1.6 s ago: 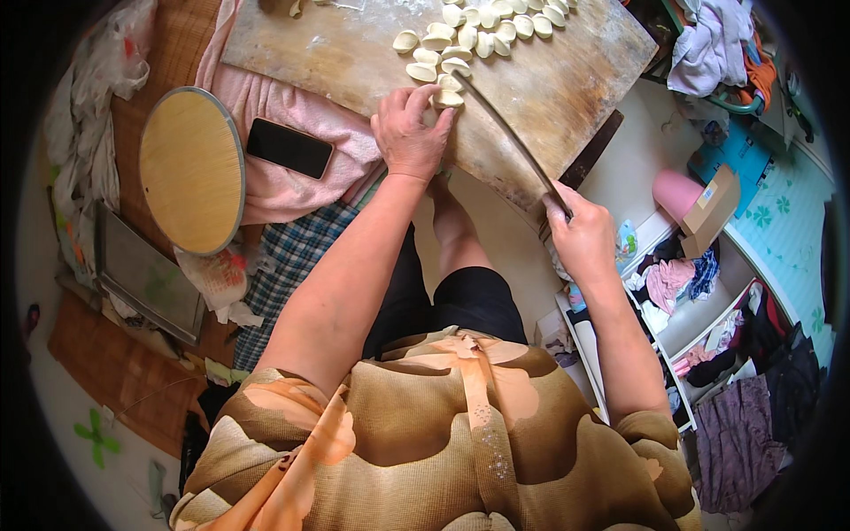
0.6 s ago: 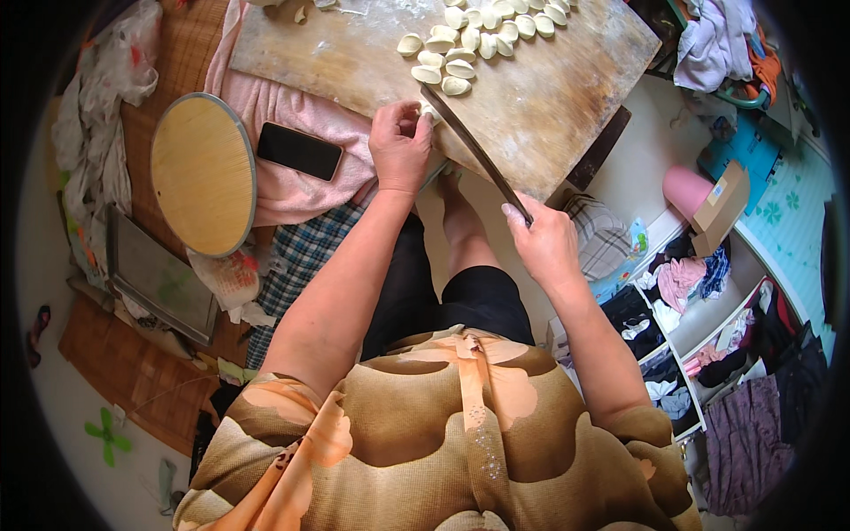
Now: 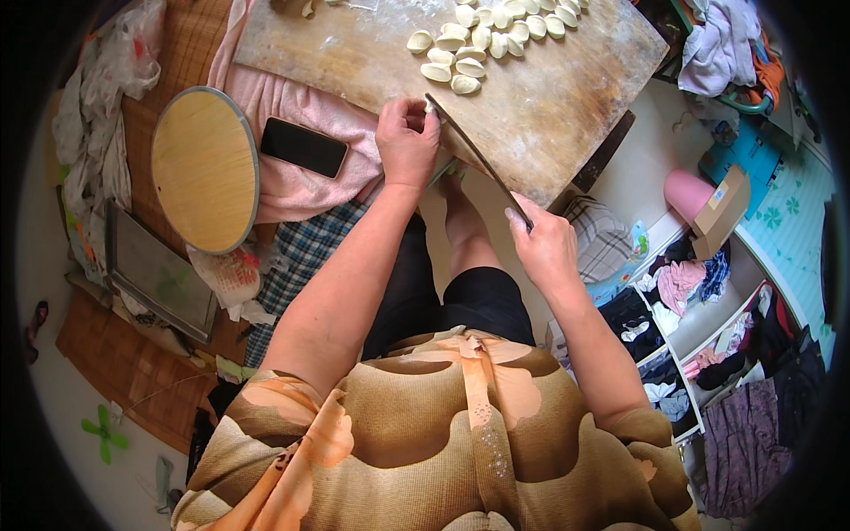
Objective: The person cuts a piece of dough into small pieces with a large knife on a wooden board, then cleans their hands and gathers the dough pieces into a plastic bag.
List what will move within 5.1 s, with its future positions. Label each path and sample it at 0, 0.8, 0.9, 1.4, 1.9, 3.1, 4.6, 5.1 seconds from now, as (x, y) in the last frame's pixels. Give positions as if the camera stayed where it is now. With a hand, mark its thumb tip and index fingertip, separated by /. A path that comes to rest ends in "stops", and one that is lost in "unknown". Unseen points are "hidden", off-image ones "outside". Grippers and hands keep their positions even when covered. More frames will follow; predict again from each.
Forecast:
large cleaver with wooden handle: (481, 157) (418, 96) (404, 85) (589, 47) outside outside stops
small lump of dough: (432, 110) (429, 108) (425, 107) (406, 104) hidden hidden hidden hidden
left hand: (431, 116)/(422, 110) (432, 113)/(423, 109) (431, 118)/(422, 114) (410, 109)/(406, 92) (402, 61)/(394, 54) (304, 25)/(317, 25) unknown
right hand: (510, 213)/(514, 196) (469, 147)/(468, 138) (460, 137)/(460, 127) (594, 123)/(609, 100) (596, 14)/outside outside unknown

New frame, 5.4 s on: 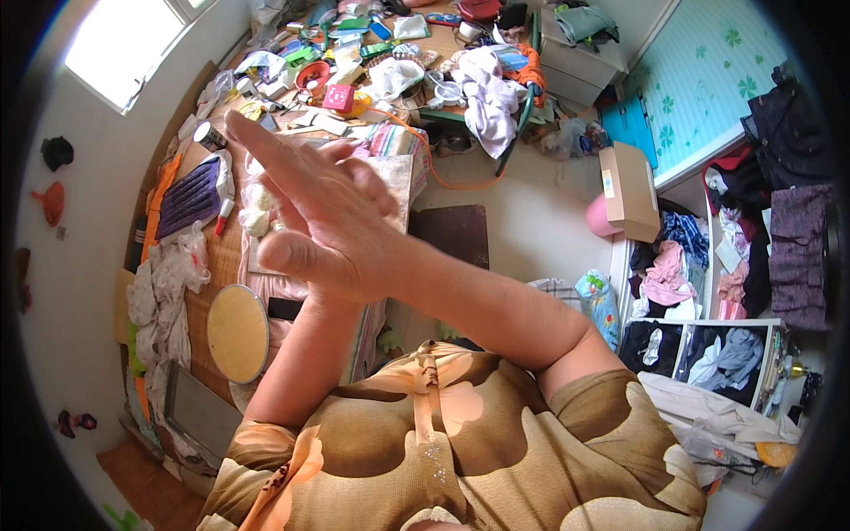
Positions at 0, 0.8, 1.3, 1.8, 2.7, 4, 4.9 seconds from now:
left hand: (257, 188)/(341, 152) (331, 262)/(408, 251) (302, 305)/(350, 353) (293, 293)/(342, 347) (283, 288)/(340, 325) (241, 277)/(311, 236) (293, 241)/(337, 225)
right hand: (261, 291)/(242, 130) (323, 428)/(308, 282) (311, 493)/(268, 417) (295, 464)/(233, 359) (294, 454)/(221, 342) (219, 423)/(168, 320) (262, 240)/(262, 226)

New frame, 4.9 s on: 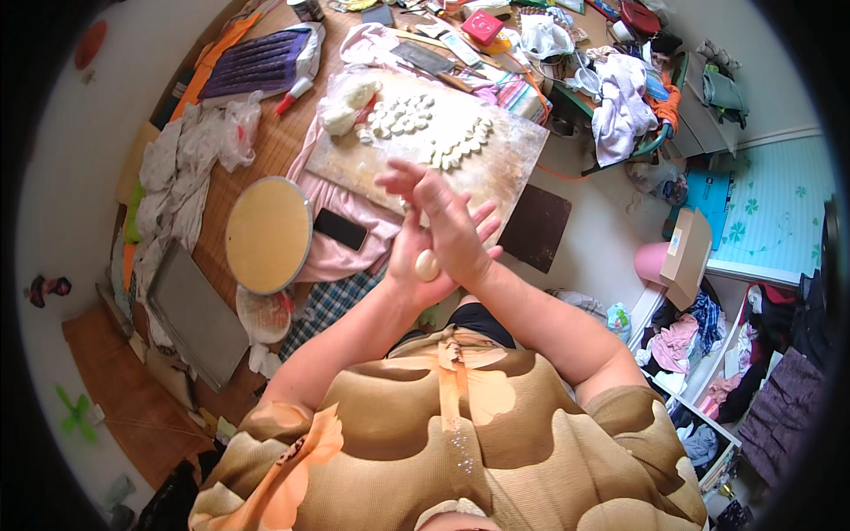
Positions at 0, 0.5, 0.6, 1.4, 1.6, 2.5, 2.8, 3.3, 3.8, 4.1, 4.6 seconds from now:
round bamboo tray with metal rim: (268, 235) (268, 235) (268, 235) (268, 240) (270, 239) (215, 268) (223, 267) (222, 272) (223, 250) (243, 212) (279, 180)
small lump of dough: (428, 265) (416, 223) (419, 195) (391, 151) stops
left hand: (409, 193)/(468, 192) (373, 202)/(403, 197) (366, 219)/(389, 215) (288, 281)/(302, 286) (289, 272)/(299, 273) (214, 333)/(215, 326) (221, 343)/(223, 329) (222, 347)/(223, 335) (220, 326)/(221, 318) (229, 291)/(231, 283) (253, 258)/(257, 250)
right hand: (404, 199)/(388, 165) (415, 224)/(410, 221) (414, 196)/(411, 196) (399, 172)/(396, 169) (380, 196)/(377, 192) (268, 250)/(262, 233) (270, 248)/(267, 238) (265, 240)/(264, 238) (291, 190)/(292, 194) (442, 134)/(439, 133) (485, 133)/(482, 129)

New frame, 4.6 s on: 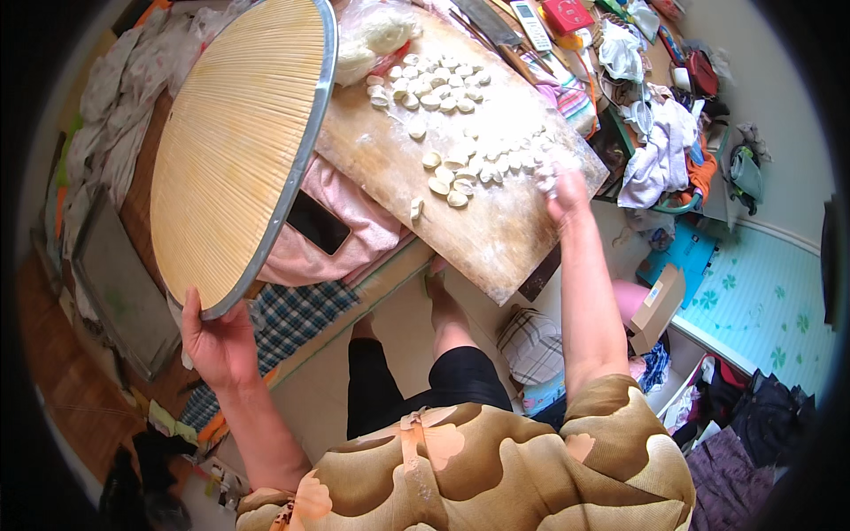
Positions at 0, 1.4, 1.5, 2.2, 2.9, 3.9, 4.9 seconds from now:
round bamboo tray with metal rim: (242, 149) (242, 154) (244, 153) (241, 193) (237, 196) (225, 199) (143, 248)
left hand: (187, 289)/(193, 274) (191, 285)/(198, 272) (190, 283)/(196, 272) (193, 300)/(199, 286) (192, 305)/(199, 287) (189, 312)/(196, 294) (157, 337)/(158, 327)
right hand: (549, 151)/(544, 142) (572, 122)/(567, 114) (573, 129)/(568, 123) (455, 182)/(455, 188) (446, 165)/(443, 172) (488, 123)/(482, 107) (240, 203)/(239, 195)

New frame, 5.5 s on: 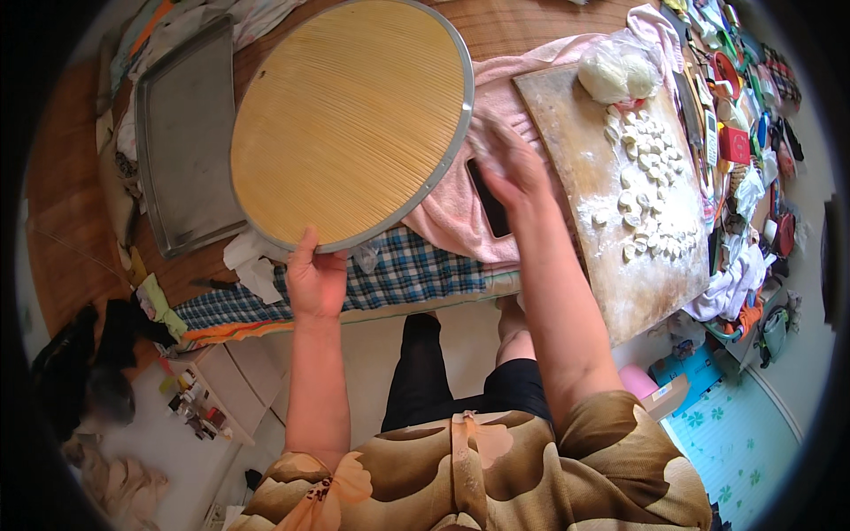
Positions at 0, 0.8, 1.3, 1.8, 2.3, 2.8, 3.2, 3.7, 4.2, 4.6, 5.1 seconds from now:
round bamboo tray with metal rim: (351, 125) (394, 125) (392, 122) (432, 121) stops
bunch of cut dough pieces: (655, 226) (655, 226) (655, 226) (650, 233) (645, 225) (643, 218) (629, 217) (623, 217) (632, 226) (672, 225) (657, 236)
left hand: (308, 226)/(312, 209) (363, 197)/(368, 188) (378, 202)/(382, 204) (588, 229)/(598, 207) (620, 222)/(618, 183) (621, 158)/(619, 122) (636, 184)/(639, 155) (629, 176)/(633, 147) (631, 231)/(633, 187) (673, 237)/(665, 201) (724, 231)/(703, 208)
right hand: (497, 117)/(481, 110) (679, 231)/(675, 218) (679, 229)/(692, 220) (675, 233)/(680, 222) (664, 233)/(679, 215) (669, 168)/(681, 146) (636, 163)/(638, 139) (630, 151)/(628, 135) (658, 206)/(662, 187) (695, 255)/(701, 229) (756, 285)/(744, 239)

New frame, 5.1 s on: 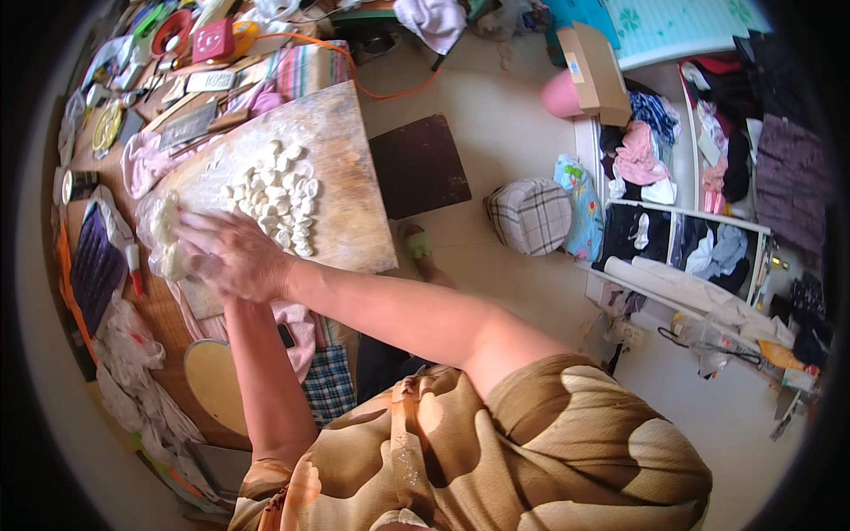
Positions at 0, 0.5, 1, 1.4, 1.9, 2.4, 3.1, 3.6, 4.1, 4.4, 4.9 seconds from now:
light blue cartoon-print cushion: (582, 206) (582, 206) (582, 206) (582, 206) (586, 198) (607, 132) (422, 161) (422, 161) (422, 161) (419, 162) (425, 179)
left hand: (197, 238)/(211, 210) (343, 174)/(305, 155) (517, 178)/(498, 161) (486, 195)/(471, 184) (479, 200)/(468, 191) (473, 212)/(460, 203) (415, 242)/(401, 236) (378, 248)/(366, 241) (364, 271)/(372, 275) (360, 266)/(368, 255) (363, 281)/(365, 270)
right hand: (189, 252)/(186, 217) (438, 170)/(413, 158) (569, 257)/(563, 260) (562, 242)/(551, 253) (597, 233)/(591, 230) (644, 142)/(634, 134) (467, 248)/(465, 246) (474, 207)/(474, 205) (467, 166)/(469, 159) (442, 138)/(445, 126) (428, 150)/(429, 133)

